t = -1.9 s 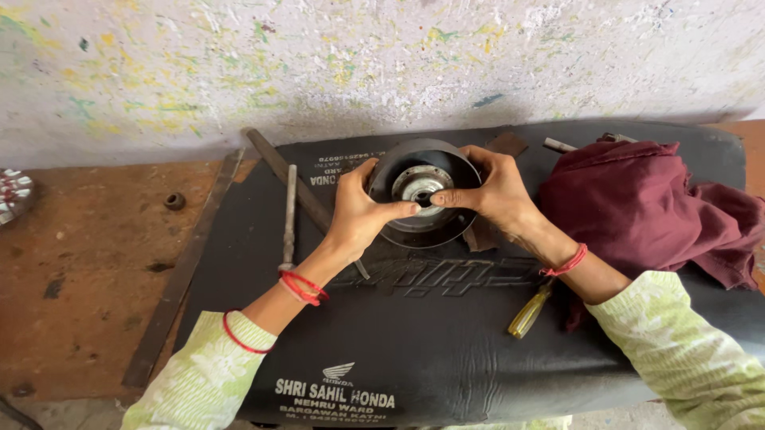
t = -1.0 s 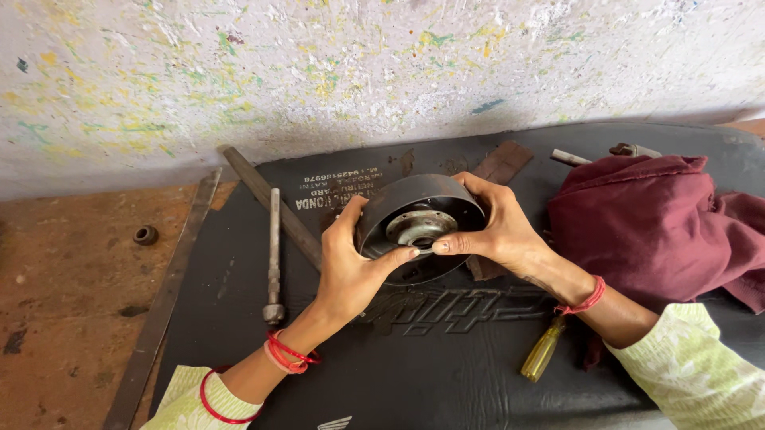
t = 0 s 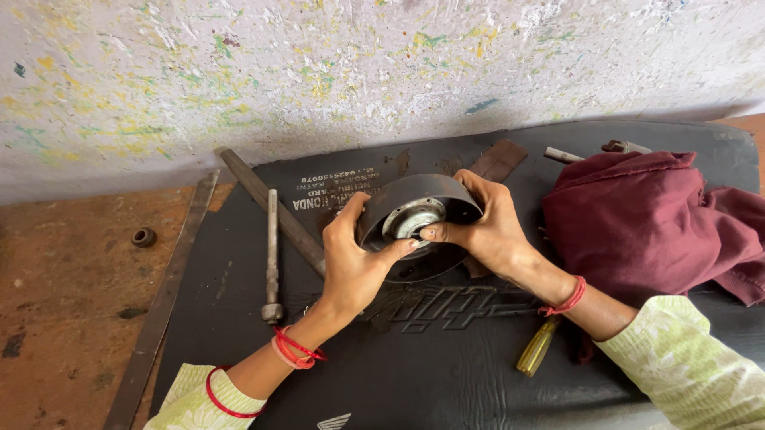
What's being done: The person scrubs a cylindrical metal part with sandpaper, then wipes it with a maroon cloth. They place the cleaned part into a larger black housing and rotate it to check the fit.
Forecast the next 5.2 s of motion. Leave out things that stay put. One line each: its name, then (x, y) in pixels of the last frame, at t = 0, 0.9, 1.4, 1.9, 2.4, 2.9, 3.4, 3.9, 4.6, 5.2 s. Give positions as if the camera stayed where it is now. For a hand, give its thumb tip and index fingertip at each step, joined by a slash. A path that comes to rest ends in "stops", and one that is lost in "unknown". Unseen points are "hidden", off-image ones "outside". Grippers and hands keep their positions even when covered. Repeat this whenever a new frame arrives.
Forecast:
round black housing with silver metal hub: (418, 226) (418, 224) (419, 222) (421, 219) (421, 218) (444, 302) (442, 293) stops
left hand: (415, 242)/(391, 212) (412, 228)/(391, 205) (412, 228)/(393, 199) (412, 222)/(392, 196) (412, 221)/(391, 197) (416, 289)/(397, 304) (414, 280)/(401, 289) (411, 286)/(400, 298) (418, 304)/(418, 313) (414, 305)/(411, 316)
right hand: (423, 234)/(440, 208) (423, 229)/(433, 200) (425, 226)/(429, 194) (425, 221)/(429, 186) (425, 223)/(430, 188) (475, 297)/(481, 288) (468, 289)/(475, 271) (477, 287)/(488, 279) (474, 292)/(482, 275) (476, 297)/(483, 278)

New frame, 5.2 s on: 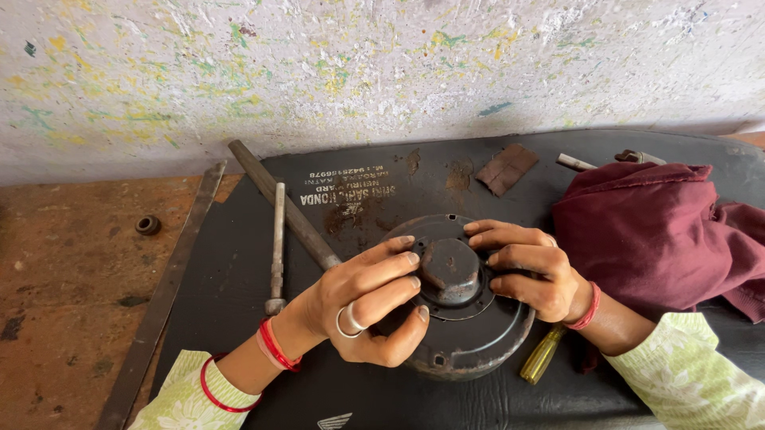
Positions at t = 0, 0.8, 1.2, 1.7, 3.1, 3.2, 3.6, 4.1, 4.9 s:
left hand: (427, 305)/(424, 316) (430, 312)/(427, 321) (430, 311)/(427, 321) (424, 302)/(425, 314) (431, 289)/(422, 302) (430, 291)/(422, 303) (430, 294)/(422, 305) (427, 300)/(431, 315) (427, 288)/(425, 291)
right hand: (487, 300)/(494, 281) (484, 291)/(497, 276) (483, 282)/(485, 267) (487, 277)/(485, 263) (475, 276)/(485, 259) (476, 271)/(486, 259) (477, 266)/(485, 262) (489, 267)/(485, 246) (471, 280)/(485, 252)

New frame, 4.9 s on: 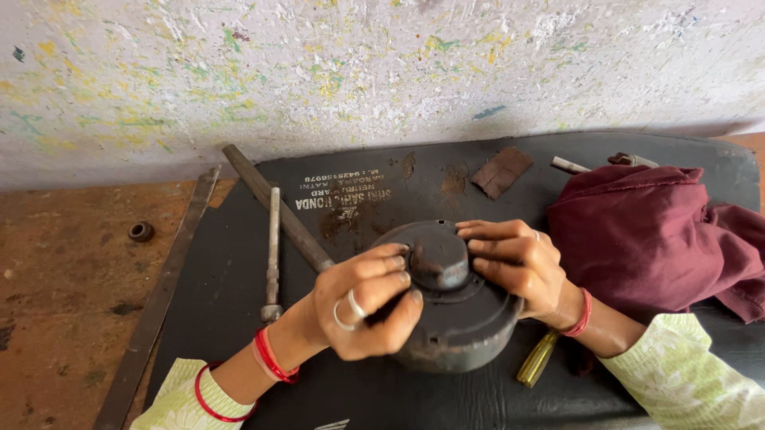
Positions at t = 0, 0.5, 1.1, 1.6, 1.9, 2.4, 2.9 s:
round black housing with silver metal hub: (441, 291) (421, 249) (415, 252) (395, 229) (277, 186) (29, 227) (24, 233)
left hand: (418, 294)/(416, 298) (413, 256)/(395, 219) (406, 254)/(395, 224) (378, 229)/(376, 208) (258, 199)/(255, 170) (14, 223)/(7, 224) (4, 236)/outside
right hand: (463, 286)/(476, 258) (429, 255)/(425, 215) (429, 236)/(423, 224) (488, 165)/(454, 189) (480, 167)/(456, 197) (467, 173)/(450, 202) (459, 181)/(447, 206)

